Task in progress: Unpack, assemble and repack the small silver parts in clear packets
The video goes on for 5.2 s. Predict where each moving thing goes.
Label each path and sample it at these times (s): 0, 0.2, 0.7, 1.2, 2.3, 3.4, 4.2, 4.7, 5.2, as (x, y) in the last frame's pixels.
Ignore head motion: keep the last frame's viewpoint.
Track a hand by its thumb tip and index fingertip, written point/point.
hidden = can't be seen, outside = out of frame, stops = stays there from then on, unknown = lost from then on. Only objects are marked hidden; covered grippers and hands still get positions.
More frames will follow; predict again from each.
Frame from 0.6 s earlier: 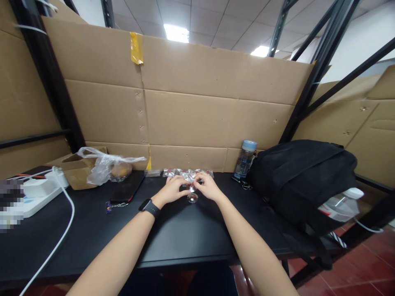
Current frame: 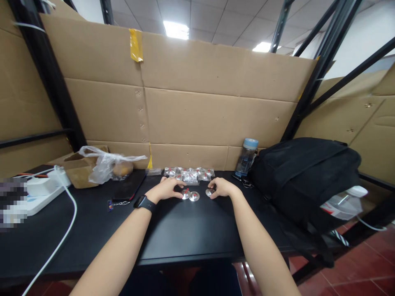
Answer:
silver disc with red stem: (194, 197) (194, 197) (194, 197) (194, 197) (194, 197) (194, 197) (195, 181) (192, 177) (192, 175)
silver disc with red stem: (185, 195) (184, 194) (184, 194) (184, 194) (184, 194) (184, 194) (189, 181) (187, 176) (189, 175)
round silver disc: (210, 192) (210, 193) (208, 189) (206, 186) (192, 177) hidden hidden hidden hidden
left hand: (182, 195)/(186, 187) (170, 187)/(176, 187) (175, 188)/(173, 189) (181, 185)/(183, 183) (189, 178)/(191, 178) (180, 187)/(187, 182) (186, 182)/(186, 183) (187, 176)/(185, 177) (186, 175)/(187, 174)
right hand: (211, 200)/(208, 189) (212, 199)/(208, 190) (211, 195)/(208, 189) (208, 192)/(204, 185) (191, 184)/(193, 175) (200, 198)/(196, 189) (197, 185)/(196, 186) (191, 179)/(193, 179) (195, 175)/(195, 171)

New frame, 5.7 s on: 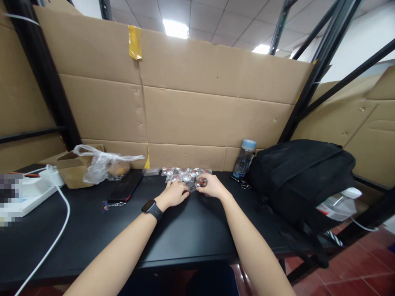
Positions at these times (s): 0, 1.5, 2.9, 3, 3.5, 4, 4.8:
silver disc with red stem: (201, 183) (195, 188) (193, 185) hidden hidden hidden hidden
left hand: (188, 193)/(190, 195) (185, 202)/(191, 199) (183, 201)/(191, 200) (182, 199)/(190, 192) (183, 184)/(183, 184) stops
right hand: (199, 189)/(197, 182) (191, 195)/(193, 192) (192, 189)/(194, 183) (192, 188)/(193, 184) (196, 186)/(196, 187) (197, 187)/(190, 185) (195, 183)/(191, 181)

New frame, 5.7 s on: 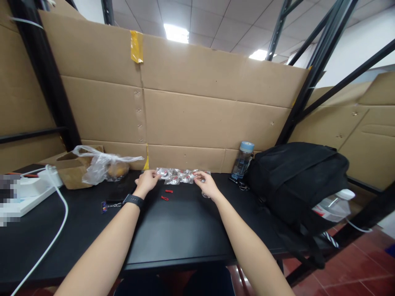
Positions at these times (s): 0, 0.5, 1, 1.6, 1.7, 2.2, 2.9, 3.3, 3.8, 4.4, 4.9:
round silver disc: hidden hidden hidden (205, 192) (205, 191) (205, 189) (200, 177) (188, 177) (189, 178) stops
small red pin: (169, 191) (169, 191) (169, 191) (171, 189) (171, 188) (173, 187) (184, 177) (184, 177) (185, 177) stops
small clear packet: hidden hidden (151, 173) (190, 187) stops
left hand: (161, 175)/(159, 175) (149, 175)/(150, 165) (148, 175)/(149, 174) (185, 193)/(189, 178) (178, 191)/(183, 181) (173, 186)/(174, 188) (185, 178)/(186, 179) (185, 177)/(186, 178) (185, 178)/(186, 178) (187, 178)/(190, 174) (187, 187)/(190, 178)
right hand: (194, 180)/(193, 176) (194, 184)/(192, 179) (199, 183)/(196, 179) (207, 200)/(204, 189) (207, 199)/(204, 190) (207, 196)/(205, 187) (197, 184)/(198, 176) (187, 184)/(189, 175) (189, 180)/(189, 179) (191, 180)/(191, 183) (189, 183)/(190, 185)

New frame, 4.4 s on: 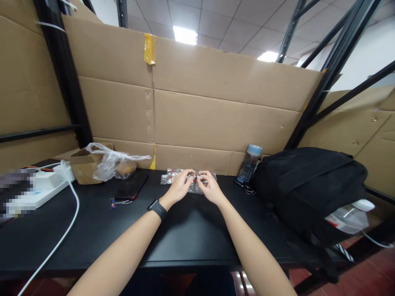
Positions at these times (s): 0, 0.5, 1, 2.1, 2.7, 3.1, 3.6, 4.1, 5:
round silver disc: (196, 178) (195, 181) (206, 176) (197, 202) stops
round silver disc: (214, 193) (214, 193) (214, 193) hidden (213, 192) (213, 194) (214, 194) (212, 186) (196, 179)
small red pin: (194, 178) (193, 180) hidden (198, 198) stops
small red pin: (171, 198) (171, 198) (171, 198) (172, 199) (181, 182) (182, 177) (184, 176) (188, 177) (191, 178)
left hand: (194, 179)/(196, 175) (193, 188)/(196, 179) unknown
right hand: (197, 181)/(197, 184) (195, 184)/(196, 186) (206, 177)/(207, 181) (197, 198)/(198, 198) (213, 199)/(210, 190) (213, 201)/(212, 192) (214, 200)/(209, 192) (213, 194)/(206, 184) (193, 186)/(197, 177)

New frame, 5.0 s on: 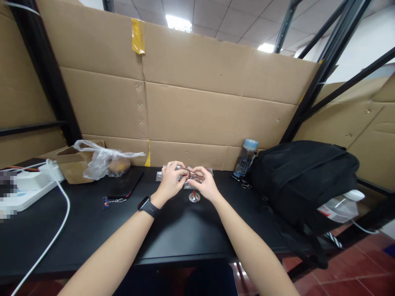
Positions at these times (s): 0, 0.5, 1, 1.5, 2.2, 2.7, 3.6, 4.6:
round silver disc: (194, 197) (194, 197) (194, 197) (195, 197) (194, 173) (191, 175) (209, 188) (200, 187)
round silver disc: (191, 175) (192, 175) (192, 179) (185, 186) (189, 173) (189, 175) (208, 188) (198, 188)
small red pin: (194, 193) (194, 193) (194, 193) (196, 194) (197, 173) (194, 176) (210, 187) hidden
left hand: (186, 175)/(188, 176) (188, 177)/(189, 178) (191, 184)/(192, 183) (188, 184)/(188, 185) (186, 174)/(187, 175) (189, 176)/(190, 176) (192, 204)/(200, 199) (192, 206)/(201, 200)
right hand: (188, 182)/(193, 173) (192, 177)/(191, 180) (194, 183)/(193, 185) (196, 193)/(193, 187) (196, 174)/(198, 174) (193, 177)/(194, 171) (208, 199)/(206, 190) (201, 193)/(199, 185)

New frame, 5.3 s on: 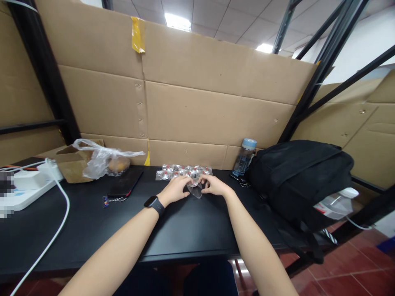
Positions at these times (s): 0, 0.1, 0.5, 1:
small clear packet: (195, 188) (195, 186) (193, 178) (195, 187)
left hand: (189, 191)/(193, 185) (190, 188)/(192, 187) (185, 183)/(186, 175) (190, 190)/(190, 187)

